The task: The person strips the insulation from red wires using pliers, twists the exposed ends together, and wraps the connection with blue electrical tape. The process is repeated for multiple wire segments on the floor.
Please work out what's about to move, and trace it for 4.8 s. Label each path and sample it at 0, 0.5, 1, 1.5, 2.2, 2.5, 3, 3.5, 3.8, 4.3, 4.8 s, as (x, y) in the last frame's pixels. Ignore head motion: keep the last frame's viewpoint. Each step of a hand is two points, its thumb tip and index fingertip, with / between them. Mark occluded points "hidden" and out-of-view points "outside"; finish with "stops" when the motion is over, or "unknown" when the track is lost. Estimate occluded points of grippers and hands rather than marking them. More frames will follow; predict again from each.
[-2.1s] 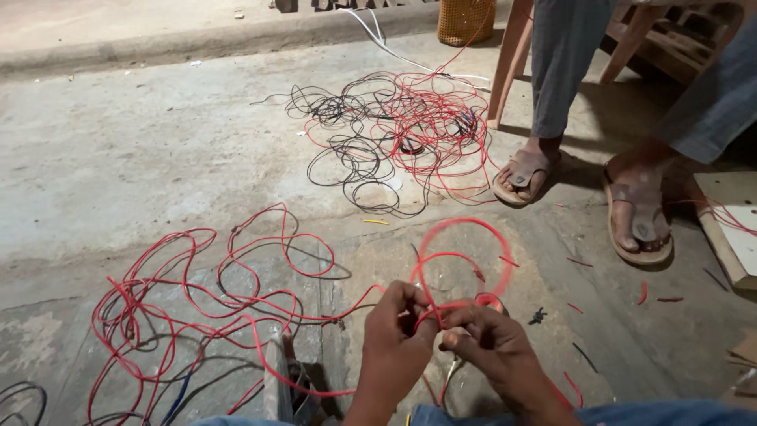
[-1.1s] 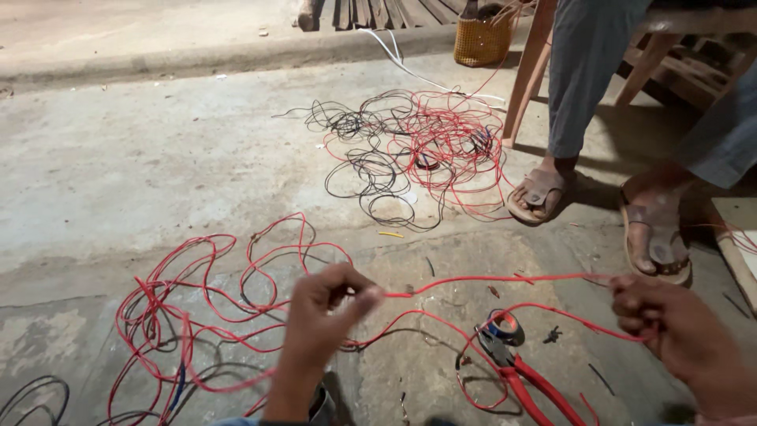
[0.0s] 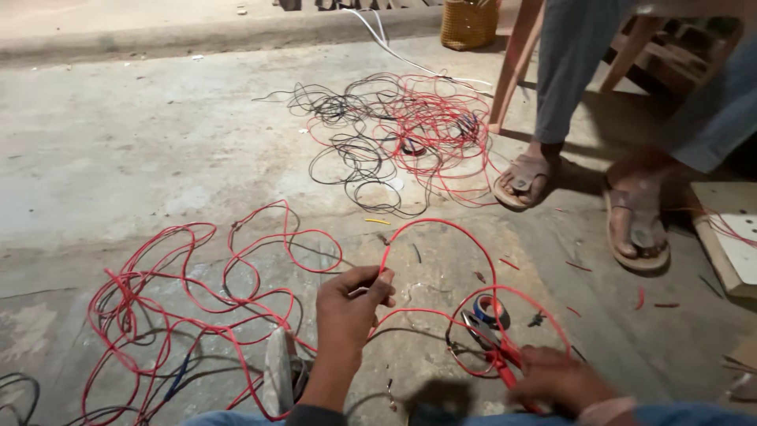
red-handled pliers: (502, 353) (491, 353) (499, 343) (475, 314) (502, 317) (507, 326) (502, 347) (466, 321) (477, 312) (466, 320) (438, 320)
long red wire: (382, 272) (374, 267) (411, 275) (437, 278) (450, 289) (455, 292) (453, 303) (427, 278) (432, 283) (427, 272) (412, 267)
short red wire segment: (467, 233) (447, 260) (450, 273) (482, 295) hidden hidden hidden hidden (482, 288) (476, 279) (469, 270)
left hand: (389, 276)/(388, 274) (369, 276)/(367, 270) (404, 294)/(404, 283) (422, 301)/(426, 288) (432, 306)/(437, 297) (458, 307)/(458, 280) (459, 307)/(441, 304) (432, 281)/(415, 280) (427, 293)/(427, 283) (420, 286)/(420, 276) (415, 274)/(407, 273)
right hand: (538, 403)/(527, 398) (509, 344)/(506, 338) (503, 367)/(467, 365) (470, 364)/(448, 339) (486, 352)/(468, 336) (489, 360)/(479, 344) (494, 385)/(476, 365) (464, 370)/(445, 352) (471, 372)/(457, 346) (467, 375)/(451, 355) (457, 372)/(441, 343)

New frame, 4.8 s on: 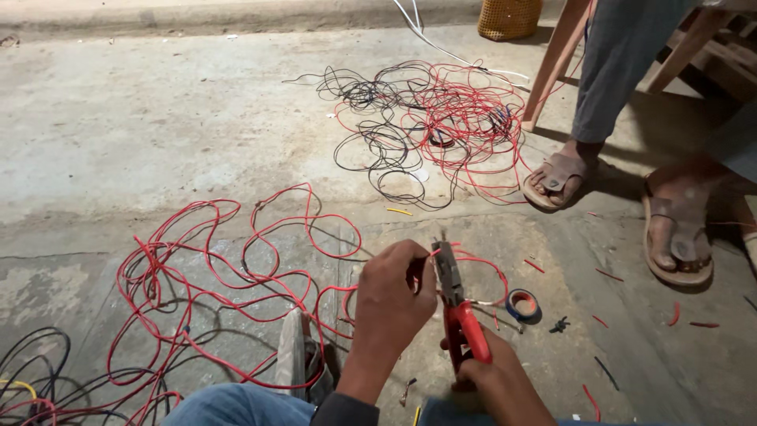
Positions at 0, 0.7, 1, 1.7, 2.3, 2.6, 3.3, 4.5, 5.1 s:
red-handled pliers: (459, 310) (471, 307) (474, 305) (473, 319) (463, 329) (454, 333) (475, 333) (479, 319) (479, 322)
long red wire: (431, 254) (449, 269) (455, 266) (462, 281) (452, 292) (436, 297) (454, 289) (452, 279) (450, 282)
left hand: (433, 262)/(424, 260) (451, 277)/(443, 273) (449, 279)/(447, 269) (460, 285)/(455, 282) (441, 304)/(442, 290) (429, 312)/(426, 295) (447, 305)/(447, 287) (440, 293)/(445, 276) (440, 297)/(441, 282)
right hand: (467, 368)/(451, 337) (468, 370)/(458, 329) (478, 372)/(464, 344) (467, 370)/(457, 358) (455, 384)/(446, 373) (453, 394)/(451, 394) (470, 387)/(452, 371) (483, 375)/(469, 351) (482, 355)/(474, 365)

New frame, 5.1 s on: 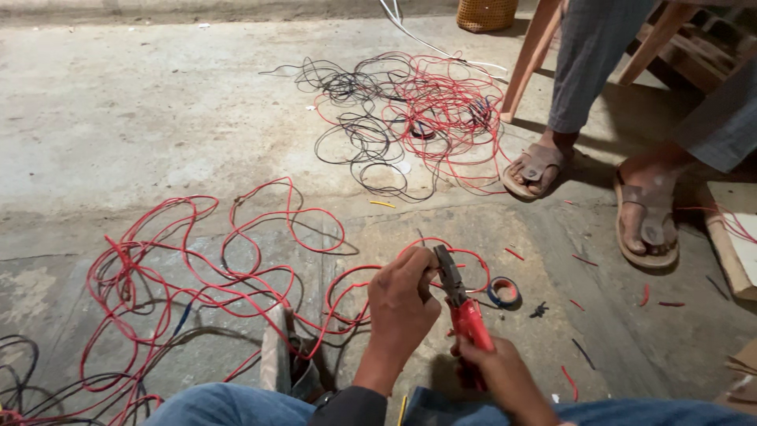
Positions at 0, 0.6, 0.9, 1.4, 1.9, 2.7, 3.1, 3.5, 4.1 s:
red-handled pliers: (461, 310) (461, 324) (463, 326) (465, 314) (479, 312) stops
long red wire: (433, 272) (442, 285) (435, 278) (429, 263) (440, 273) (449, 273) (440, 274) (452, 277) (461, 275)
left hand: (424, 287)/(424, 272) (427, 301)/(428, 290) (428, 271)/(431, 270) (425, 278)/(424, 269) (426, 286)/(433, 279) (450, 282)/(446, 276) (452, 282)/(443, 277) (456, 284)/(449, 278) (462, 284)/(457, 278)
right hand: (465, 342)/(457, 352) (469, 383)/(465, 371) (465, 382)/(457, 362) (466, 361)/(455, 332) (480, 360)/(465, 342) (477, 362)/(468, 336) (482, 367)/(470, 335) (484, 362)/(471, 342) (491, 371)/(464, 320)

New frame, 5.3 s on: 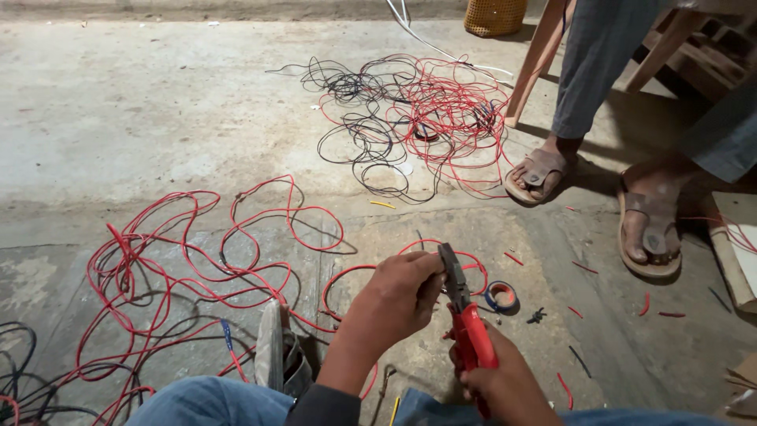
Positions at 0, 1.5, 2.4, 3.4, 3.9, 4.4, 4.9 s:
red-handled pliers: (465, 314) (475, 309) (463, 317) (489, 304) (422, 321) (449, 311) (486, 337)
long red wire: (445, 275) (440, 262) (435, 275) (421, 331) (302, 313) (373, 300) (384, 319)
left hand: (442, 278)/(444, 269) (443, 269)/(434, 282) (435, 284)/(432, 276) (430, 392)/(438, 405) (367, 277)/(303, 178) (421, 283)/(404, 267) (476, 338)/(429, 323)
right hand: (467, 378)/(449, 332) (469, 368)/(471, 310) (464, 383)/(446, 341) (486, 369)/(472, 314) (431, 379)/(418, 331) (460, 380)/(449, 307) (483, 383)/(465, 333)

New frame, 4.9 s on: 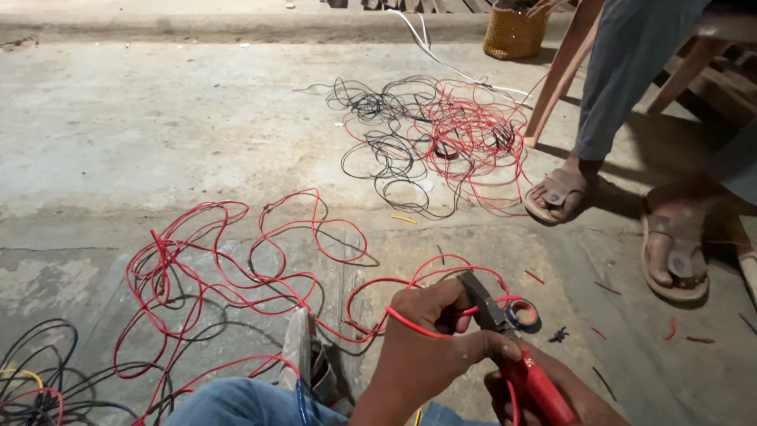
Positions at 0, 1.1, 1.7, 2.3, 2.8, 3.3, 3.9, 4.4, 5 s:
red-handled pliers: (516, 353) (507, 349) (540, 374) (532, 361) (530, 352) (493, 338) (510, 342) (509, 338) (527, 342)
long red wire: (426, 328) (416, 326) (391, 318) (465, 363) (298, 309) stops
short red wire segment: (485, 270) (485, 270) (485, 270) (485, 270) (507, 266) (499, 239) (524, 252) (515, 255) (534, 252)
left hand: (514, 349)/(468, 333) (498, 331)/(433, 337) (415, 326)/(402, 275) (459, 370)/(457, 380) (439, 250)/(424, 247) (437, 264)/(443, 254) (471, 308)/(479, 312) (497, 311)/(487, 310) (518, 323)/(516, 312)
right hand: (514, 397)/(494, 349) (546, 372)/(498, 338) (545, 374)/(524, 356) (534, 394)/(497, 366) (525, 379)/(498, 365) (498, 381)/(473, 356) (512, 389)/(499, 351) (500, 373)/(506, 337) (524, 382)/(514, 345)

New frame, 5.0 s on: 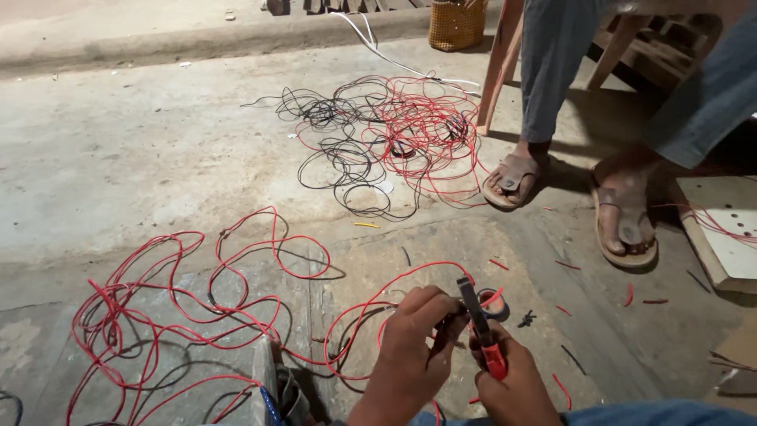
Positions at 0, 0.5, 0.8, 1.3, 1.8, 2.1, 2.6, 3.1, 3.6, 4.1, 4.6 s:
red-handled pliers: (485, 334) (490, 339) (512, 360) (548, 375) (515, 360) (475, 343) (474, 353) (481, 347) (470, 347) (439, 351) (463, 356)
short red wire segment: (428, 265) (417, 270) (427, 274) (427, 293) (428, 288) (405, 275) (413, 272) (413, 278) (388, 341) (326, 344) (302, 353)
left hand: (461, 323)/(457, 312) (467, 335)/(462, 318) (493, 355)/(494, 335) (527, 410)/(528, 385) (482, 359)/(474, 348) (448, 326)/(437, 322) (447, 335)/(440, 325) (449, 325)/(442, 335) (425, 338)/(464, 293) (387, 330)/(361, 219) (291, 287)/(308, 191)
right hand: (487, 375)/(474, 338) (486, 376)/(470, 323) (497, 356)/(491, 312) (513, 357)/(517, 321) (494, 375)/(493, 339) (473, 391)/(453, 356) (471, 406)/(460, 383) (479, 394)/(468, 372) (470, 388)/(459, 370) (439, 402)/(432, 382) (441, 401)/(441, 378)

